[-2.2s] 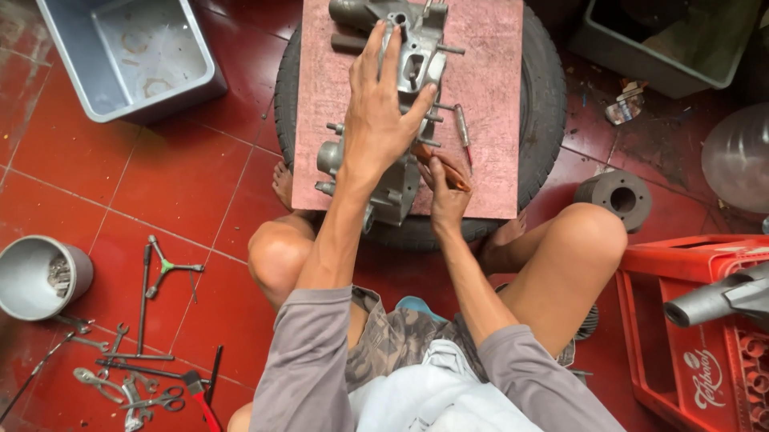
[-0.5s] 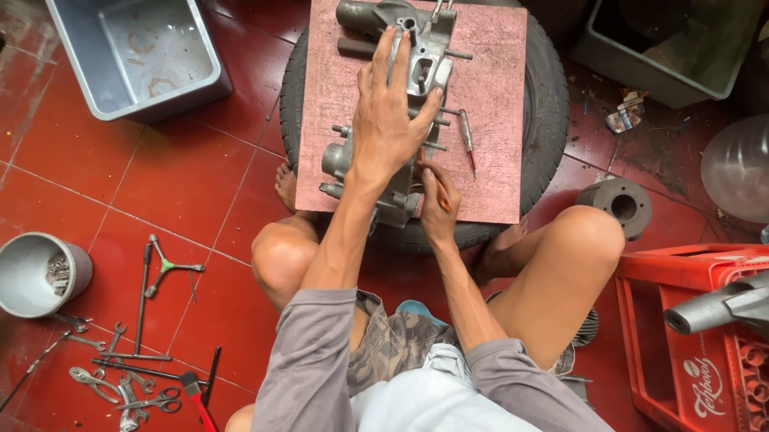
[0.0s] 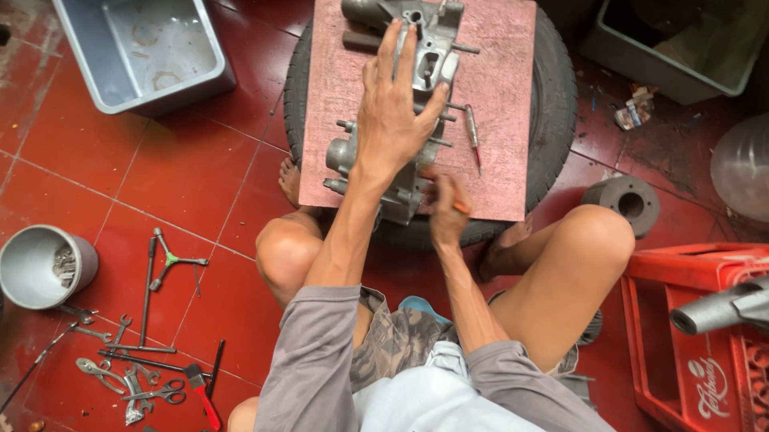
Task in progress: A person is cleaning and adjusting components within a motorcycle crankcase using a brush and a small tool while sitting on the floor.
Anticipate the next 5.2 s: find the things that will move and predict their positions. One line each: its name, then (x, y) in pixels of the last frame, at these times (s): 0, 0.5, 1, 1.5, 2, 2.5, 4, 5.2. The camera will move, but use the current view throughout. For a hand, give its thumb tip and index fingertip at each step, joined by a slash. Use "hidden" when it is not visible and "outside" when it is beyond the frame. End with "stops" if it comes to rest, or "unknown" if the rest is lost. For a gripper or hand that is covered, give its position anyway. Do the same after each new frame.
orange-handled paintbrush: (442, 186) (470, 165) (443, 167) (453, 196) (446, 178) (453, 194) (438, 180) (468, 168)
left hand: (446, 85)/(412, 28) (445, 88)/(412, 31) (444, 90)/(414, 33) (444, 87)/(412, 31) (445, 86)/(411, 30) (446, 84)/(412, 25) (445, 84)/(411, 29) (408, 65)/(416, 36)
right hand: (442, 179)/(432, 171) (462, 173)/(459, 162) (438, 175)/(433, 168) (454, 189)/(446, 180) (450, 172)/(436, 166) (465, 181)/(457, 188) (438, 177)/(428, 174) (474, 171)/(472, 163)

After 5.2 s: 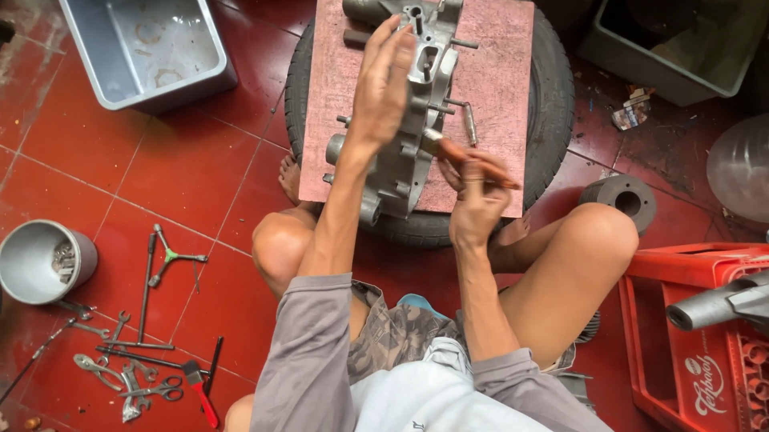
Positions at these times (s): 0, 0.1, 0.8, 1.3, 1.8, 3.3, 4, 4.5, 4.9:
orange-handled paintbrush: (466, 160) (470, 158) (517, 157) (427, 162) (430, 160) (426, 159) (448, 140) (450, 139) (516, 120)
right hand: (472, 162)/(470, 155) (492, 166)/(489, 155) (543, 170)/(539, 163) (402, 166)/(409, 151) (412, 160)/(416, 150) (403, 156)/(407, 142) (446, 151)/(447, 140) (446, 144)/(451, 130) (540, 112)/(521, 112)

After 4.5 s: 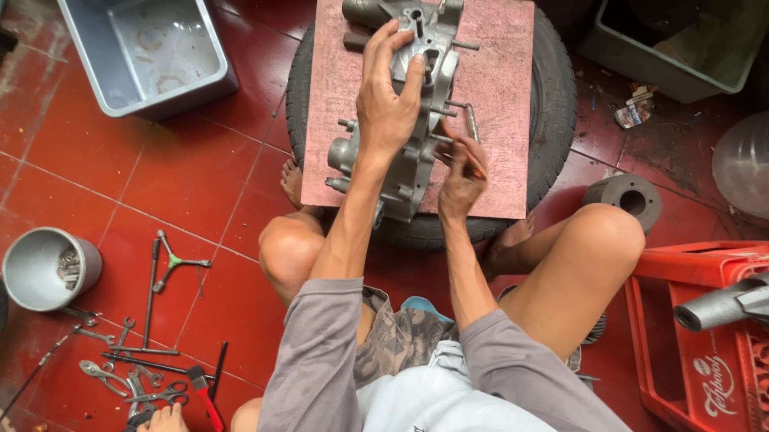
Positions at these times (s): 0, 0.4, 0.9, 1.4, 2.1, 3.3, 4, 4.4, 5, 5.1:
grey metal motorcycle crankcase: (402, 112) (404, 112) (403, 113) (404, 110) (420, 105) (433, 109) (402, 111) stops
orange-handled paintbrush: (457, 144) (523, 126) (497, 98) (500, 51) (513, 85) (503, 98) (487, 129) (483, 130) (480, 150) (496, 136)
left hand: (420, 62)/(412, 37) (421, 64)/(415, 35) (415, 65)/(396, 23) (404, 59)/(396, 27) (412, 59)/(401, 25) (440, 70)/(440, 39) (442, 72)/(436, 39) (445, 68)/(437, 35) (444, 68)/(428, 29) (444, 69)/(428, 32)
right hand: (453, 149)/(458, 135) (547, 117)/(528, 117) (492, 86)/(488, 87) (500, 37)/(496, 49) (506, 73)/(499, 78) (515, 86)/(500, 88) (496, 127)/(482, 116) (499, 128)/(483, 119) (499, 141)/(480, 143) (518, 132)/(498, 128)

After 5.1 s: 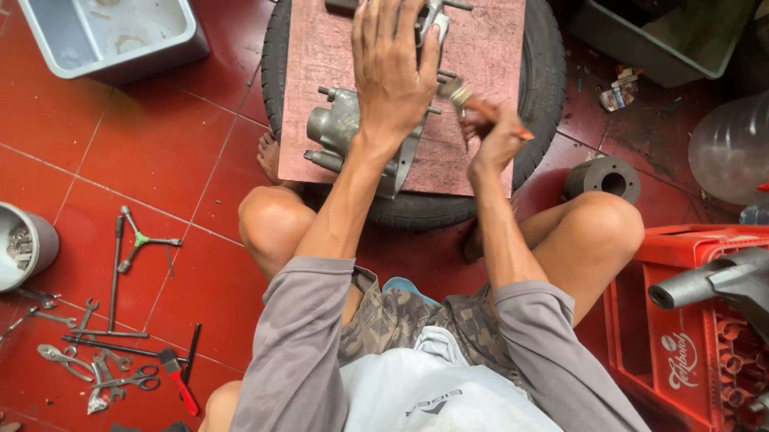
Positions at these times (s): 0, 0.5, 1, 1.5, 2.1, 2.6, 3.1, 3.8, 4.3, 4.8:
orange-handled paintbrush: (483, 109) (458, 123) (451, 129) (454, 164) (449, 154) (472, 119) (454, 133) (467, 114) (477, 100) (499, 120)
left hand: (435, 31)/outside (437, 32)/outside (433, 34)/outside (435, 29)/outside (441, 31)/(426, 2) (442, 33)/outside (442, 33)/outside (439, 42)/(430, 3) (434, 41)/(425, 2) (433, 46)/(423, 6)
right hand: (505, 106)/(485, 101) (469, 113)/(458, 120) (447, 115)/(438, 121) (464, 154)/(451, 161) (462, 138)/(455, 155) (469, 103)/(466, 113) (456, 127)/(447, 129) (471, 106)/(453, 102) (491, 100)/(469, 105) (504, 117)/(493, 115)

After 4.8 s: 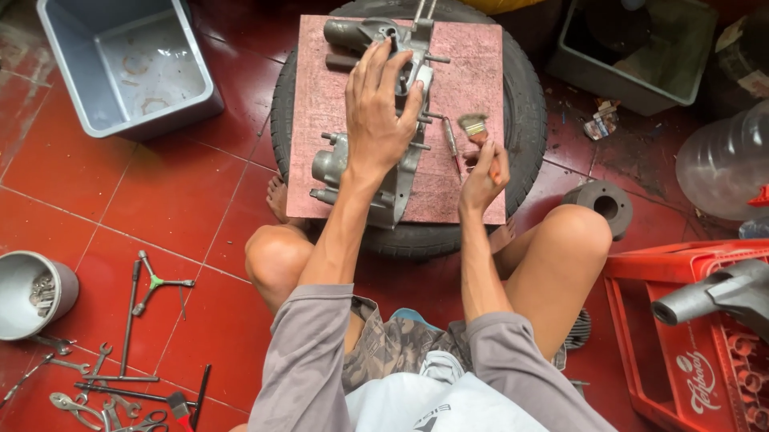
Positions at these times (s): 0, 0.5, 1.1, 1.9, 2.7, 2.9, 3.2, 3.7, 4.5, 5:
grey metal motorcycle crankcase: (379, 122) (385, 120) (385, 120) (385, 120) (409, 102) (404, 105) (396, 110) (393, 112) (397, 104) (404, 109)
slim metal tool with red tip: (452, 145) (452, 145) (454, 135) (513, 60) (501, 49) (486, 58) (474, 66) (475, 65) (476, 59) (486, 62)
left hand: (418, 88)/(407, 55) (437, 100)/(440, 65) (446, 209)/(443, 193) (375, 15)/(364, 4) (402, 27)/(398, 42) (400, 40)/(410, 53) (396, 50)/(408, 66) (392, 53)/(403, 73) (432, 100)/(444, 69) (424, 95)/(437, 86)
right hand: (489, 145)/(479, 143) (475, 145)/(459, 159) (448, 142)/(454, 134) (514, 61)/(540, 31) (486, 52)/(496, 72) (516, 47)/(484, 92) (500, 64)/(488, 59) (495, 75)/(500, 73) (481, 82)/(487, 77) (475, 87)/(475, 86)

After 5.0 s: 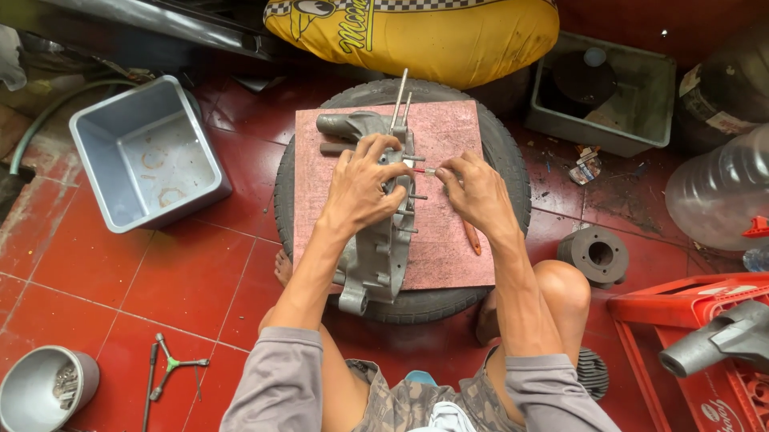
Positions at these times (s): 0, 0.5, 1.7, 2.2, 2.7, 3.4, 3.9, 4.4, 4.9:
slim metal tool with red tip: (437, 172) (441, 175) (438, 172) (429, 175) (434, 179) (419, 179) (410, 186) stops
left hand: (395, 188)/(406, 178) (424, 167)/(435, 152) (404, 171)/(422, 153) (397, 177)/(421, 156) (370, 169)/(406, 157) (350, 155)/(356, 181) stops
right hand: (442, 175)/(442, 172) (438, 181)/(438, 173) (425, 186)/(432, 164) (429, 176)/(424, 170) (433, 184)/(435, 174) (417, 183)/(418, 177) (416, 183)/(416, 189) (409, 186)/(410, 194) (410, 184)/(409, 191)

